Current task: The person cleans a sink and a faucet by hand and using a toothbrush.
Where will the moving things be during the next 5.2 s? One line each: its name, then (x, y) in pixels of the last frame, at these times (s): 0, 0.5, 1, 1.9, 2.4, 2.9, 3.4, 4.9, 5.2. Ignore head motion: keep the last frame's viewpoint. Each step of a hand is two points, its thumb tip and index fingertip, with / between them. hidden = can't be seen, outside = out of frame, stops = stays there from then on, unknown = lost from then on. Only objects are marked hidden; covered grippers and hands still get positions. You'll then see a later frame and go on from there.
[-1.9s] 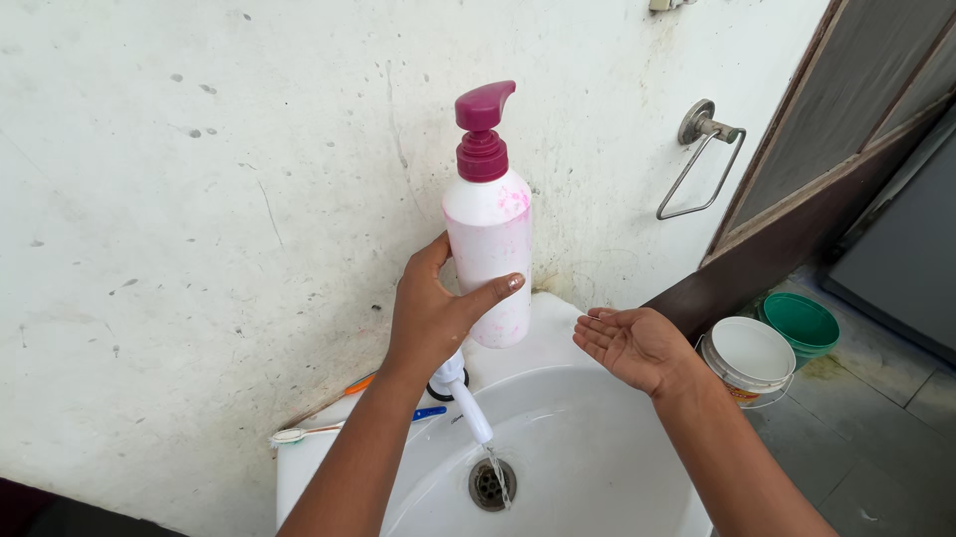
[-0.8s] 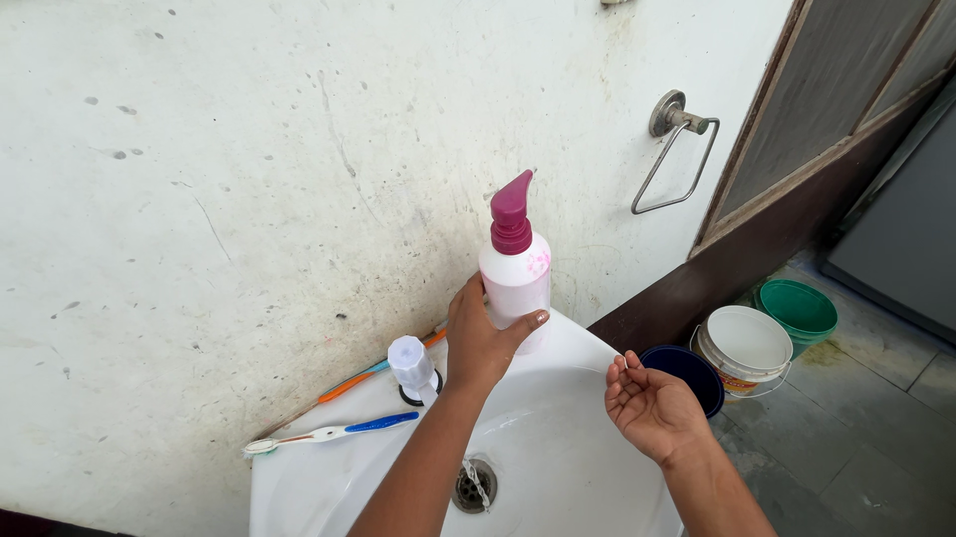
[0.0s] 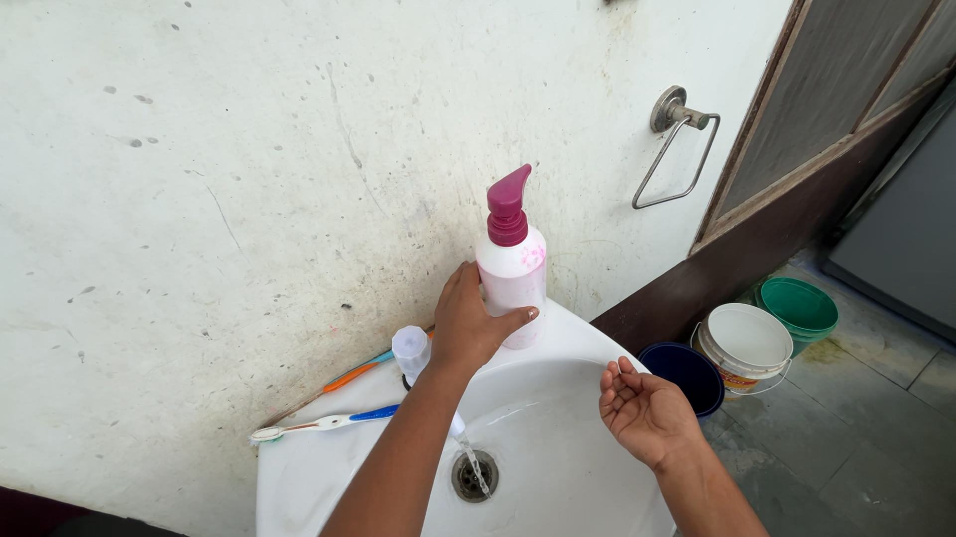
blue and white toothbrush: (341, 421) (341, 421) (341, 421) (341, 421) (341, 421) (341, 421) (305, 427) (513, 453) (522, 464)
left hand: (536, 318)/(495, 268) (441, 315)/(414, 293) (439, 335)/(409, 307) (519, 446)/(521, 433) (460, 454)/(457, 460) (437, 335)/(389, 324) (443, 361)/(416, 340) (444, 338)/(447, 311) (431, 378)/(468, 341)
right hand: (628, 374)/(619, 360) (533, 417)/(511, 413) (441, 442)/(446, 448) (459, 463)/(464, 469) (455, 437)/(446, 452) (461, 439)/(446, 443) (383, 445)/(373, 425) (542, 455)/(545, 461) (550, 470)/(551, 477)

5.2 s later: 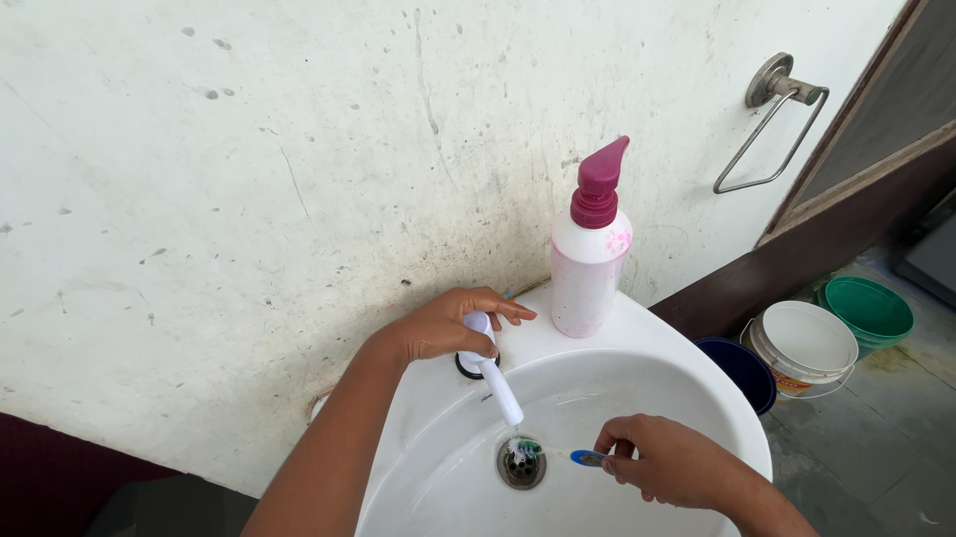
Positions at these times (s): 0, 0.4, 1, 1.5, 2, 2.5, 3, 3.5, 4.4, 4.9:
blue and white toothbrush: (581, 456) (546, 464) (511, 471) (548, 465) (501, 464) (458, 435) (537, 412) (532, 359) (524, 338) (517, 336)
left hand: (489, 358)/(529, 323) (487, 300)/(457, 270) (493, 349)/(537, 309) (489, 311)/(466, 267) (495, 341)/(516, 324) (498, 339)/(517, 319) (445, 347)/(455, 303) (472, 349)/(456, 319) (439, 353)/(440, 327) (406, 337)/(406, 313)
right hand: (609, 465)/(608, 472) (572, 479)/(572, 474) (545, 500)/(525, 477) (574, 486)/(558, 464) (520, 498)/(485, 454) (499, 479)/(464, 431) (545, 436)/(550, 415) (546, 377)/(532, 348) (559, 383)/(521, 334) (564, 380)/(516, 326)

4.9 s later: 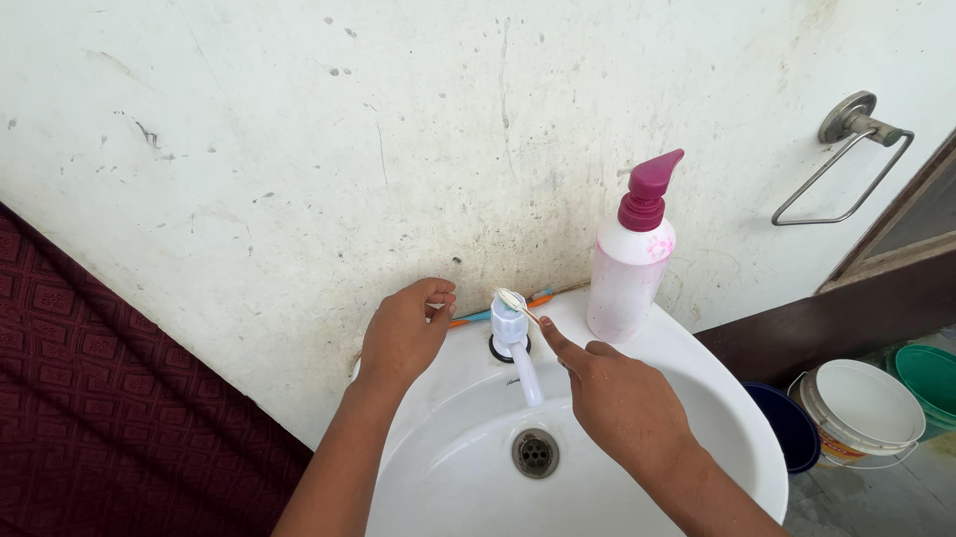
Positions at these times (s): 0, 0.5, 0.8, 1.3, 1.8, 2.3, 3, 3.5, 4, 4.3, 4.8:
blue and white toothbrush: (545, 327) (436, 380) (429, 430) (475, 497) stops
left hand: (445, 311)/(448, 291) (460, 303)/(464, 283) (516, 339)/(516, 291) (534, 318)/(492, 296) (515, 343)/(519, 305) (541, 325)/(491, 312) (497, 407)/(519, 399) (521, 420)/(540, 417) (479, 304)/(491, 297) (487, 379)/(497, 370) (503, 402)/(527, 398)
right hand: (583, 376)/(546, 318) (490, 422)/(466, 373) (489, 414)/(474, 409) (535, 389)/(511, 384) (530, 404)/(521, 402) (529, 400)/(517, 390) (524, 407)/(516, 400) (538, 395)/(528, 391) (568, 313)/(551, 305) (567, 371)/(549, 363) (531, 405)/(523, 398)

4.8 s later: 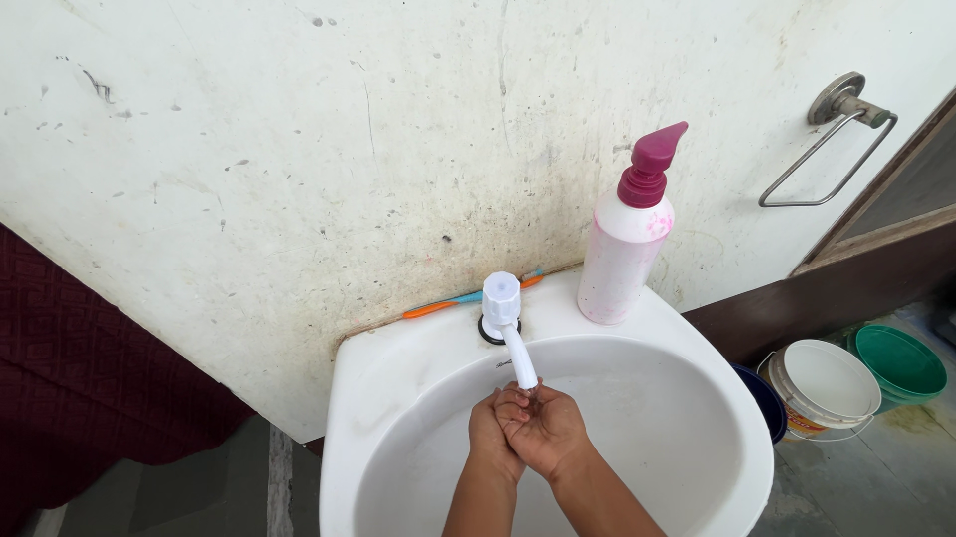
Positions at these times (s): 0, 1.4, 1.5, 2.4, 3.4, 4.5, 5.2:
left hand: (494, 389)/(519, 384) (512, 277)/(498, 257) (512, 274)/(511, 269) (497, 280)/(508, 281) (551, 360)/(559, 382) (477, 311)/(480, 312) (511, 334)/(488, 287)
right hand: (524, 390)/(517, 384) (500, 316)/(501, 269) (506, 316)/(513, 272) (527, 383)/(516, 372) (476, 322)/(500, 319) (538, 393)/(532, 388) (548, 286)/(525, 278)

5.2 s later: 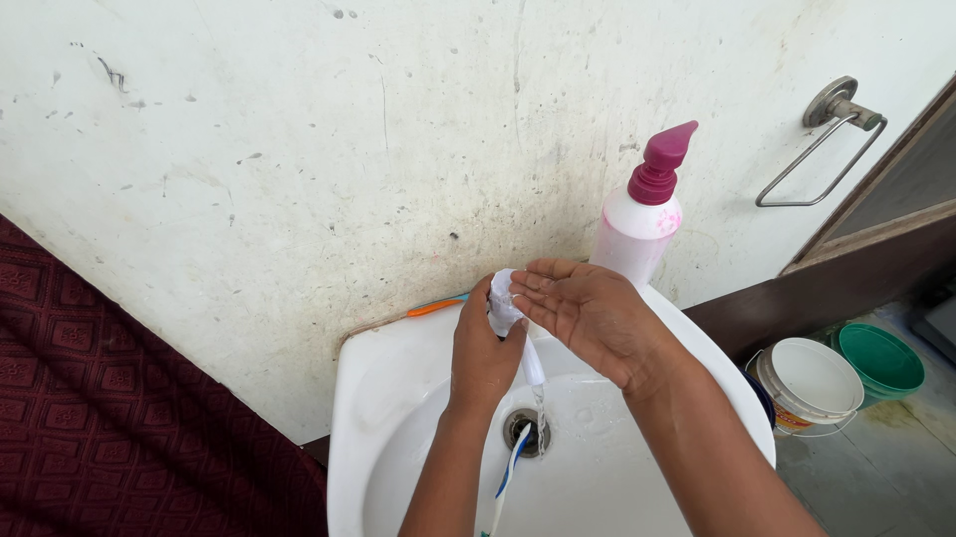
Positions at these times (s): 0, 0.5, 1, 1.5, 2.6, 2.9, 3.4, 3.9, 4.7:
blue and white toothbrush: (502, 489) (502, 489) (502, 489) (502, 489) (502, 489) (502, 489) (505, 494) (491, 455) (436, 388)
left hand: (520, 328)/(496, 281) (527, 280)/(512, 273) (518, 338)/(561, 295) (534, 287)/(522, 249) (533, 314)/(541, 287) (519, 310)/(511, 255) (465, 320)/(471, 322) (420, 315)/(436, 312) (454, 285)/(493, 257)
right hand: (560, 278)/(535, 272) (564, 381)/(543, 375) (545, 389)/(524, 387) (539, 385)/(519, 376) (543, 289)/(520, 277) (521, 331)/(502, 333) (534, 476)/(519, 469) (510, 468)/(505, 458) (475, 447)/(432, 388)

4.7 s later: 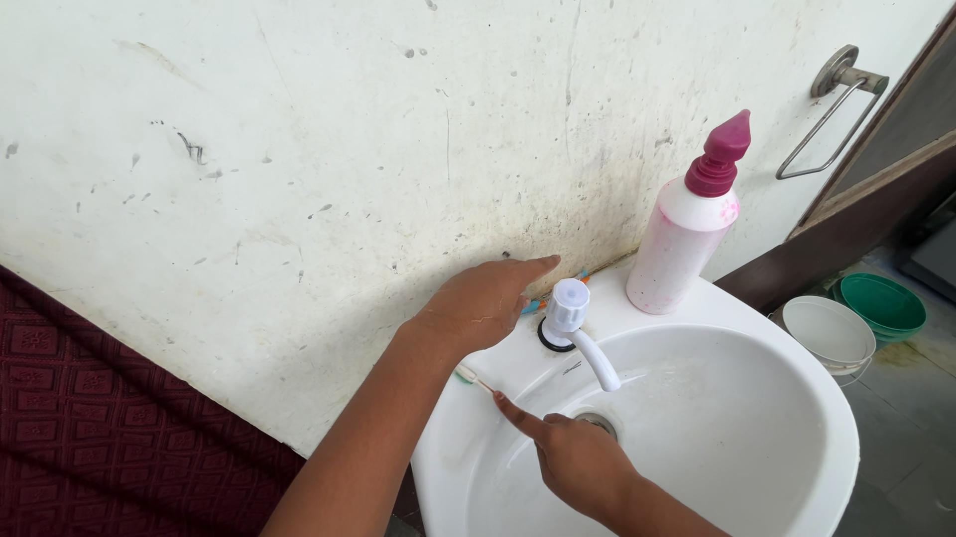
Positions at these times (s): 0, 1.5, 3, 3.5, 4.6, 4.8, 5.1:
blue and white toothbrush: (503, 400) (568, 386) (574, 391) (560, 374) (563, 400) (557, 379) (586, 391)
left hand: (516, 296)/(548, 262) (566, 311)/(574, 288) (570, 313)/(578, 287) (572, 310)/(585, 283) (566, 313)/(569, 293) (572, 309)/(575, 287) (573, 310)/(577, 289)
right hand: (553, 452)/(498, 400) (615, 441)/(566, 384) (622, 456)/(575, 391) (597, 438)/(563, 372) (588, 461)/(566, 389) (589, 441)/(559, 373) (623, 439)/(583, 388)

